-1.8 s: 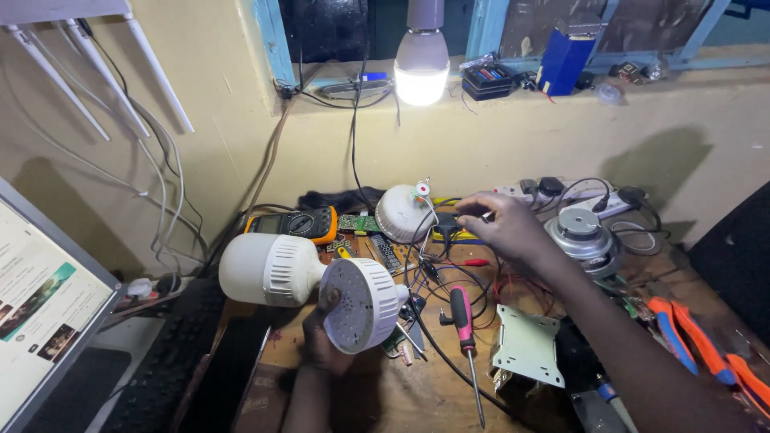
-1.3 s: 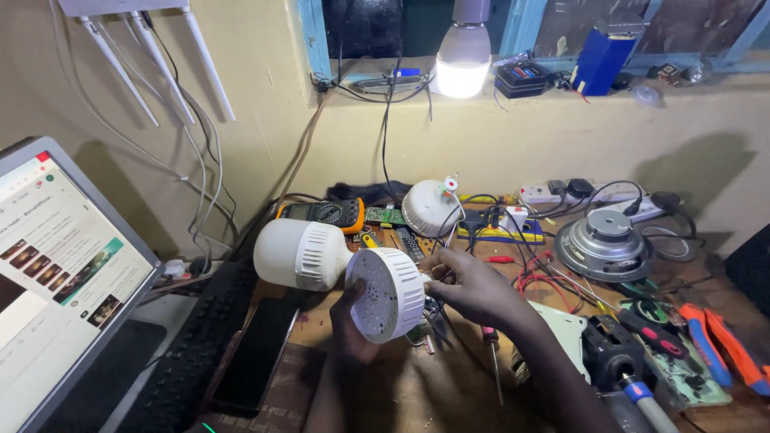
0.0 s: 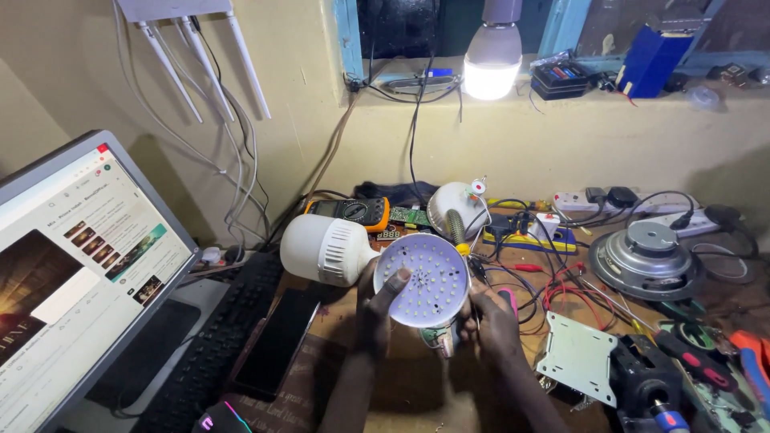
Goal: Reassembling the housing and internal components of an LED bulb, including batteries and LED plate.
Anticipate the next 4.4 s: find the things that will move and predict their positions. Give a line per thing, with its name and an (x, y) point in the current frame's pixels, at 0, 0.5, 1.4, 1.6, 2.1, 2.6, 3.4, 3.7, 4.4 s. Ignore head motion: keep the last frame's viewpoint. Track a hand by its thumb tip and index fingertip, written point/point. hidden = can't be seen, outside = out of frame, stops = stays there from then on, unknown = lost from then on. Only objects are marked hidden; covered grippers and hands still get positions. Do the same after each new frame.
white ribbed LED bulb housing: (421, 278) (424, 284) (422, 292) (419, 290) (411, 286) (416, 283) (402, 280) (411, 281) (403, 278)
round white LED plate: (421, 280) (425, 286) (438, 298) (436, 297) (428, 291) (420, 287) (418, 285) (415, 285) (427, 288)
yellow and black screwdriver: (462, 248) (577, 274) (526, 269) (505, 276) (541, 247) (555, 252) (539, 245) (548, 244) (497, 264)
left hand: (403, 273)/(404, 257) (410, 279)/(398, 261) (422, 285)/(409, 269) (420, 282)/(406, 269) (406, 275)/(397, 263) (382, 273)/(384, 265) (397, 272)/(386, 260) (382, 272)/(384, 262) (418, 280)/(391, 255)
right hand: (471, 288)/(463, 291) (497, 272)/(515, 277) (476, 276)/(485, 282) (465, 281)/(478, 281) (475, 259)/(482, 268) (481, 254)/(492, 261) (466, 251)/(476, 259) (474, 249)/(488, 254) (451, 267)/(459, 267)

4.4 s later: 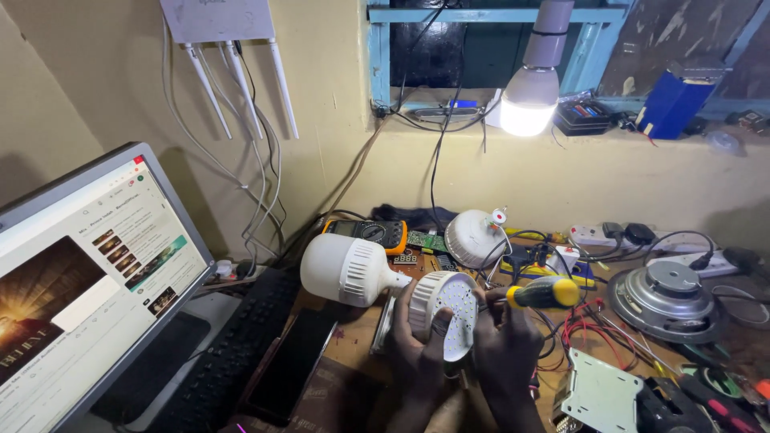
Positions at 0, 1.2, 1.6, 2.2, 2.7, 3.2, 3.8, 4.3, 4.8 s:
round white LED plate: (455, 319) (447, 313) (441, 309) (455, 315) (450, 317) (447, 315) (440, 308) stops
yellow and black screwdriver: (520, 296) (568, 270) (601, 271) (511, 276) (565, 266) (579, 265) (536, 296) (579, 286) (560, 276)
left hand: (448, 310)/(418, 282) (413, 295)/(419, 290) (407, 297)/(407, 283) (450, 307)/(421, 278) (436, 300)/(416, 283) (422, 295)/(418, 285) (414, 293)/(406, 283) (419, 295)/(403, 278) (399, 291)/(411, 284)
right hand: (478, 297)/(486, 298) (498, 278)/(512, 284) (519, 266)/(532, 276) (474, 289)/(485, 292) (498, 280)/(510, 286) (508, 277)/(522, 282) (481, 292)/(490, 294) (497, 272)/(505, 284) (500, 271)/(504, 281)

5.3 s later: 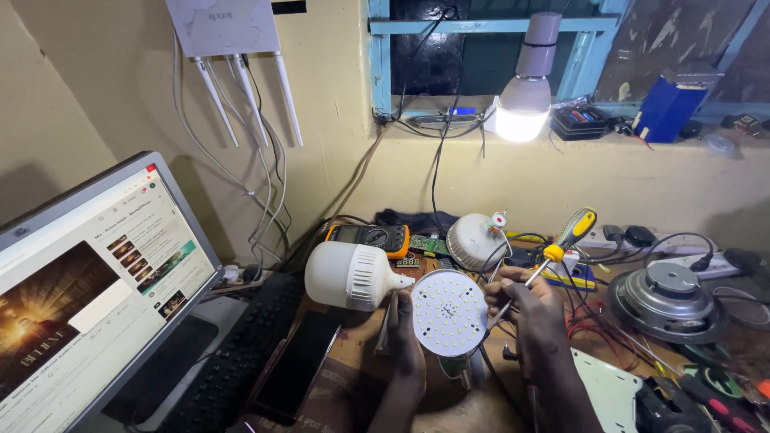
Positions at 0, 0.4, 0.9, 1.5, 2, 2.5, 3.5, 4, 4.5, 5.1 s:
white ribbed LED bulb housing: (446, 312) (443, 298) (443, 296) (449, 299) (442, 301) (444, 303) (432, 291) (444, 297) (451, 290) (440, 283)
round white LED plate: (449, 313) (448, 307) (458, 310) (470, 340) (497, 336) (487, 342) (466, 332) (473, 341) (463, 350) (451, 362)
purple three-cell battery pack: hidden hidden hidden (453, 322) (451, 324) (447, 327) (432, 313) (440, 319) (438, 321) (447, 310)
yellow and black screwdriver: (552, 254) (513, 258) (500, 264) (500, 273) (534, 265) (538, 255) (458, 415) (442, 428) stops
left hand: (402, 293)/(415, 284) (406, 301)/(408, 280) (438, 318)/(419, 283) (426, 309)/(414, 284) (398, 304)/(405, 292) (398, 300)/(404, 284) (380, 291)/(405, 269) (409, 300)/(408, 274) (428, 312)/(408, 273) (400, 296)/(398, 275)
right hand: (508, 284)/(504, 274) (489, 291)/(488, 296) (479, 307)/(487, 293) (501, 317)/(492, 302) (537, 319)/(527, 295) (536, 303)/(526, 298) (484, 420)/(471, 414) (480, 424)/(460, 408) (444, 346)/(458, 343) (435, 330)/(455, 299)

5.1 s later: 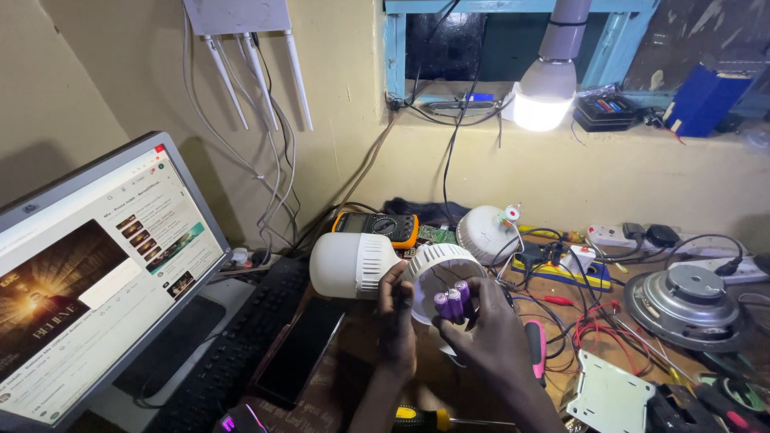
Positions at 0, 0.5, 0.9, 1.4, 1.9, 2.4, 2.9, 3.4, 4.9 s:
white ribbed LED bulb housing: (446, 275) (449, 282) (451, 289) (453, 293) (451, 294) (454, 301) (469, 314) (463, 316) (448, 321)
round white LED plate: (455, 355) (452, 354) (449, 362) (477, 368) stops
purple three-cell battery pack: (452, 303) (456, 308) (460, 315) (465, 314) (465, 321) (464, 331) (476, 361) (476, 368) (489, 384)
left hand: (404, 287)/(403, 265) (405, 286)/(407, 272) (416, 285)/(418, 277) (464, 315)/(452, 294) (445, 300)/(444, 301) (439, 302)/(449, 290) (467, 304)/(477, 298) (480, 314)/(470, 286) (470, 361)/(486, 339)
right hand: (439, 323)/(461, 292) (444, 325)/(470, 284) (445, 327)/(459, 291) (453, 325)/(475, 294) (449, 326)/(470, 299) (465, 337)/(468, 324) (497, 374)/(480, 365) (501, 393)/(485, 375) (534, 340)/(546, 346)

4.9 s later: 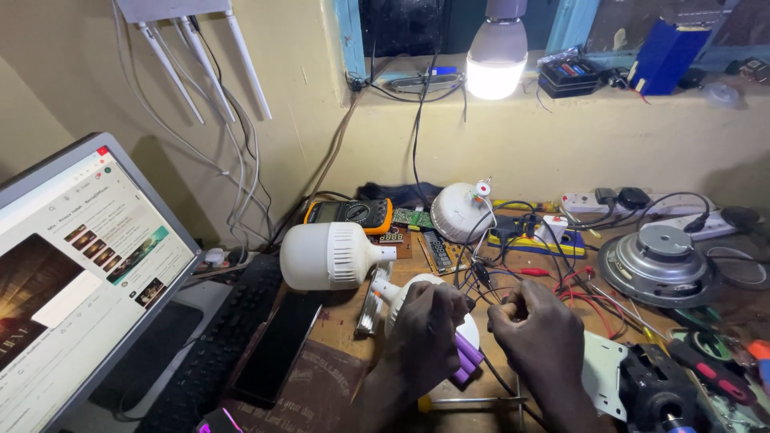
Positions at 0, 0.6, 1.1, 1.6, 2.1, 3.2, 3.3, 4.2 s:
white ribbed LED bulb housing: (416, 303) (414, 316) (414, 314) (422, 305) (425, 296) stops
left hand: (441, 340)/(453, 317) (426, 308)/(407, 268) (406, 301)/(396, 273) (402, 308)/(399, 274) (398, 292)/(396, 268) (395, 291)/(402, 271) (395, 293)/(403, 272) (397, 291)/(407, 274)
right hand: (505, 313)/(517, 318) (532, 299)/(536, 277) (452, 328)/(449, 319) (461, 307)/(466, 288) (466, 302)/(463, 298) stops

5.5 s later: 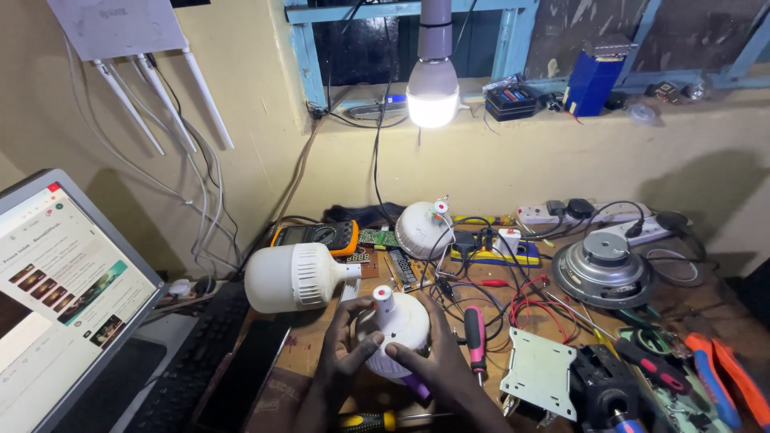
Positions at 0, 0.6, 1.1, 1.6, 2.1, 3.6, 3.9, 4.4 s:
left hand: (378, 337)/(372, 306) (387, 311)/(375, 302) (391, 325)/(375, 298) (393, 325)/(374, 309) (396, 331)/(376, 310) (386, 305)/(376, 297) stops
right hand: (389, 347)/(418, 292) (400, 337)/(419, 299) (401, 336)/(417, 298) (400, 333)/(412, 299) (399, 332)/(410, 299) (376, 366)/(406, 299) stops

